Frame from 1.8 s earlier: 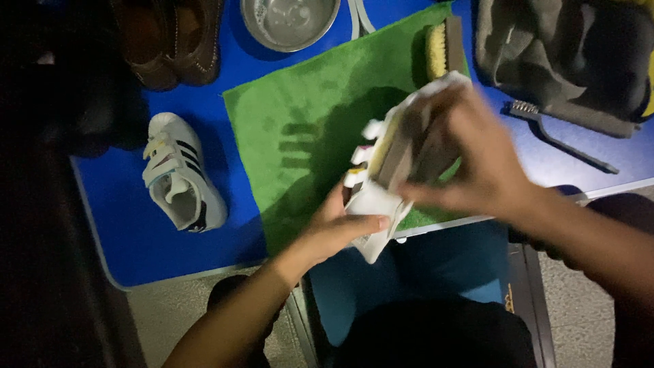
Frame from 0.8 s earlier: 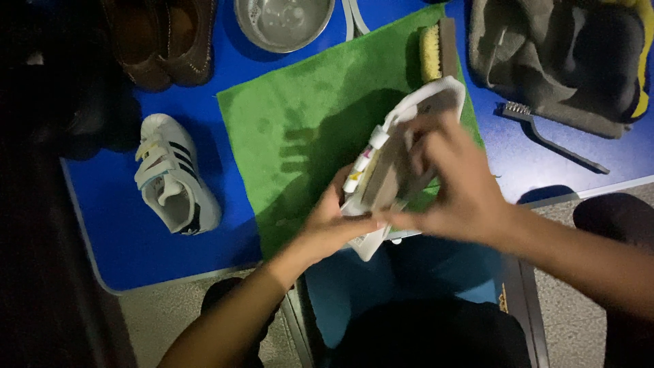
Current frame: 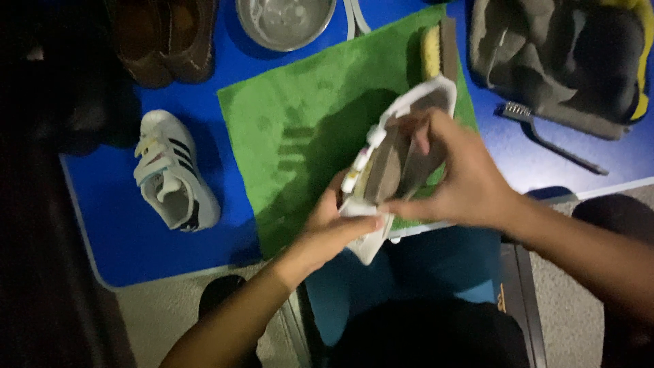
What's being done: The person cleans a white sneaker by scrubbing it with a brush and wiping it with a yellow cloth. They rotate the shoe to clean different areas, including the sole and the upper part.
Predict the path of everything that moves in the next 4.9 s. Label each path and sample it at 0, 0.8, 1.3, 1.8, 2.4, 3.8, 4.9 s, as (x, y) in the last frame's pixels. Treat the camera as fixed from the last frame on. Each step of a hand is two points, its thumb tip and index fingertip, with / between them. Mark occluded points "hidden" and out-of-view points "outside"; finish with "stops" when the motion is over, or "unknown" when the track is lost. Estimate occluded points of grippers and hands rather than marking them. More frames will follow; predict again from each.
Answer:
white sneaker with black stripes: (392, 172) (391, 175) (394, 175) (393, 174) (391, 176) (382, 156) (376, 136)
wooden scrub brush: (382, 166) (392, 144) (389, 153) (393, 133) (388, 151) (402, 167) (412, 136)
left hand: (381, 221)/(369, 175) (373, 221)/(368, 187) (379, 224)/(374, 183) (379, 223)/(372, 182) (376, 223)/(367, 182) (372, 218)/(352, 157) (367, 211)/(329, 145)
right hand: (385, 213)/(425, 154) (390, 189)/(433, 141) (392, 208)/(425, 161) (401, 184)/(418, 95) (386, 196)/(409, 142) (415, 230)/(447, 163) (411, 201)/(455, 156)

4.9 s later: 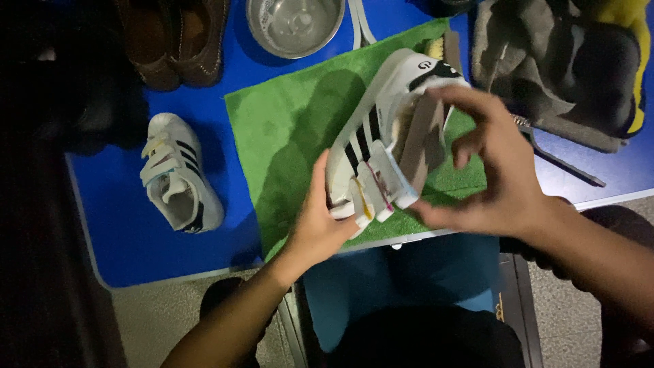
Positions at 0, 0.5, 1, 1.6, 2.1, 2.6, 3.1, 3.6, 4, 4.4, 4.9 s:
white sneaker with black stripes: (382, 143) (388, 147) (390, 148) (388, 154) (390, 163) (388, 162) (392, 163) (388, 159) (385, 157) (390, 142) (384, 133)
wooden scrub brush: (419, 143) (449, 102) (447, 103) (435, 118) (436, 117) (441, 104) (455, 95) (467, 87) (441, 110) (453, 100) (478, 90)
left hand: (371, 215)/(336, 150) (384, 216)/(348, 155) (383, 221)/(351, 162) (386, 224)/(350, 167) (393, 228)/(356, 173) (394, 227)/(361, 175) (394, 228)/(353, 175) (390, 230)/(352, 169) (388, 226)/(348, 170) (387, 228)/(337, 172) (375, 218)/(331, 170)
right hand: (416, 206)/(460, 163) (425, 152)/(484, 124) (420, 147)/(485, 119) (411, 154)/(456, 136) (420, 143)/(467, 128) (417, 147)/(481, 118) (425, 143)/(494, 109) (435, 137)/(509, 95) (412, 165)/(463, 129) (430, 158)/(490, 132) (444, 149)/(527, 123)

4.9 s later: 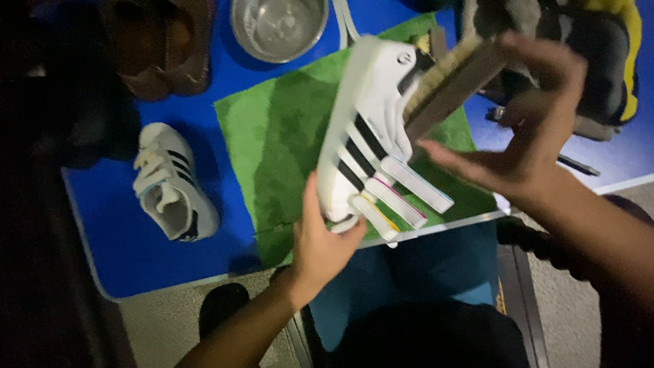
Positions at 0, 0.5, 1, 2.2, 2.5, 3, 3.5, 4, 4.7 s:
white sneaker with black stripes: (368, 133) (364, 128) (363, 124) (359, 119) (367, 129) (400, 185) (388, 178) stops
wooden scrub brush: (454, 88) (467, 67) (464, 68) (415, 134) (410, 131) (447, 86) (378, 174) (377, 190) (401, 138)
left hand: (364, 219)/(317, 173) (359, 213)/(312, 169) (353, 208)/(308, 164) (354, 200)/(305, 158) (361, 207)/(321, 157) (372, 233)/(369, 197) (376, 228)/(366, 185) (388, 236)/(368, 177) (381, 228)/(360, 179)
right hand: (425, 149)/(504, 119) (437, 132)/(530, 23) (445, 131)/(533, 75) (434, 145)/(454, 120) (425, 169)/(463, 118) (431, 134)/(502, 90) (378, 223)/(412, 173) (376, 234)/(409, 191) (386, 186)/(433, 142)

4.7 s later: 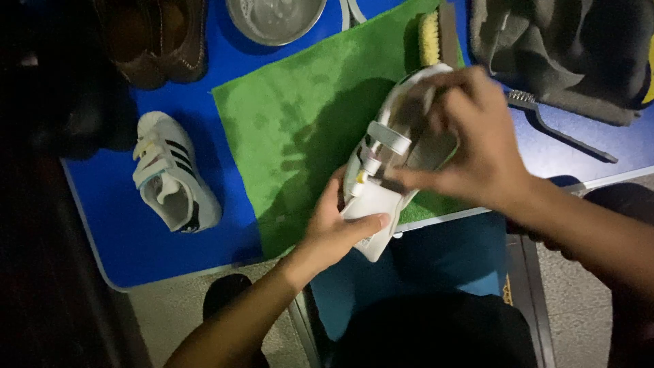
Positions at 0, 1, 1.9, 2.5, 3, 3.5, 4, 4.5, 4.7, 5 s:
white sneaker with black stripes: (393, 164) (388, 173) (387, 173) (389, 172) (390, 179) (392, 180) (391, 176) (397, 179) (394, 182) (400, 181)
wooden scrub brush: (407, 125) (386, 156) (393, 136) (407, 121) (399, 144) (393, 151) (404, 134) (415, 126) (403, 152) (413, 126)
left hand: (384, 220)/(363, 169) (380, 220)/(369, 182) (377, 219)/(372, 181) (376, 217)/(374, 182) (378, 219)/(374, 188) (378, 223)/(375, 190) (372, 219)/(373, 187) (379, 221)/(374, 186) (381, 224)/(376, 187) (387, 223)/(380, 189)
right hand: (390, 175)/(440, 129) (384, 200)/(416, 146) (388, 180)/(426, 122) (394, 170)/(443, 110) (398, 188)/(431, 123) (392, 201)/(421, 146) (402, 185)/(432, 118) (401, 174)/(438, 114) (396, 192)/(426, 135) (406, 176)/(436, 113)

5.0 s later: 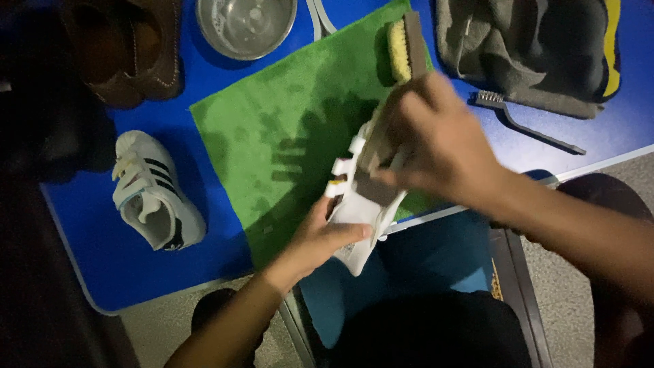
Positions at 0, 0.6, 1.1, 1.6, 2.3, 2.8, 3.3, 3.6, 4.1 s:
white sneaker with black stripes: (378, 186) (374, 184) (374, 176) (366, 172) (378, 171) (372, 166) stops
wooden scrub brush: (384, 133) (381, 131) (384, 121) (390, 95) (381, 122) (380, 129) (381, 132) (384, 131) (387, 126)
left hand: (367, 229)/(360, 195) (365, 228)/(359, 192) (360, 223)/(354, 183) (356, 217)/(359, 186) (374, 231)/(354, 182) (373, 233)/(345, 172) (364, 233)/(334, 170) stops
right hand: (381, 182)/(404, 119) (371, 178)/(405, 123) (380, 168)/(409, 106) (388, 152)/(423, 69) (369, 183)/(403, 134) (370, 191)/(401, 149) (372, 190)/(397, 155) (369, 169)/(397, 148) (376, 201)/(403, 142)

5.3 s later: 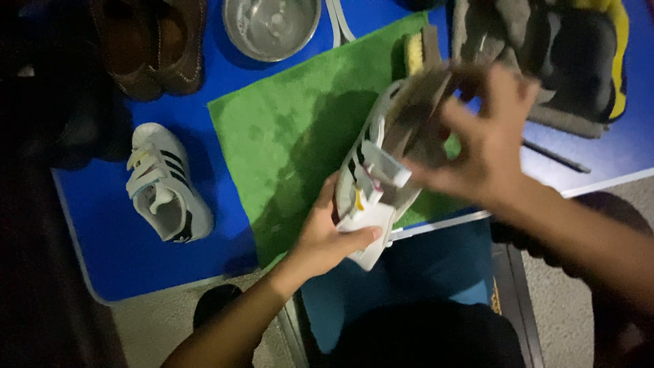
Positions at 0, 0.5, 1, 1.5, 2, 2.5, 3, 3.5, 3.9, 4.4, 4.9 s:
white sneaker with black stripes: (384, 172) (385, 181) (386, 181) (392, 180) (383, 183) stops
wooden scrub brush: (415, 114) (405, 129) (378, 174) (400, 128) (374, 167) (374, 175) (394, 128) (379, 161) (398, 124) (372, 174) (369, 181)
left hand: (377, 233)/(361, 176) (370, 232)/(361, 174) (374, 232)/(370, 181) (379, 232)/(369, 193) (378, 230)/(374, 206) (378, 237)/(362, 180) (375, 233)/(369, 200) (377, 235)/(369, 204) (375, 231)/(366, 192) (386, 237)/(384, 210) (388, 241)/(384, 213)
right hand: (398, 158)/(434, 109) (406, 182)/(440, 120) (383, 220)/(404, 173) (395, 180)/(442, 137) (378, 215)/(407, 167) (371, 221)/(405, 184) (388, 178)/(433, 146) (384, 206)/(412, 169) (383, 171)/(439, 141) (374, 224)/(409, 185) (370, 234)/(404, 195)

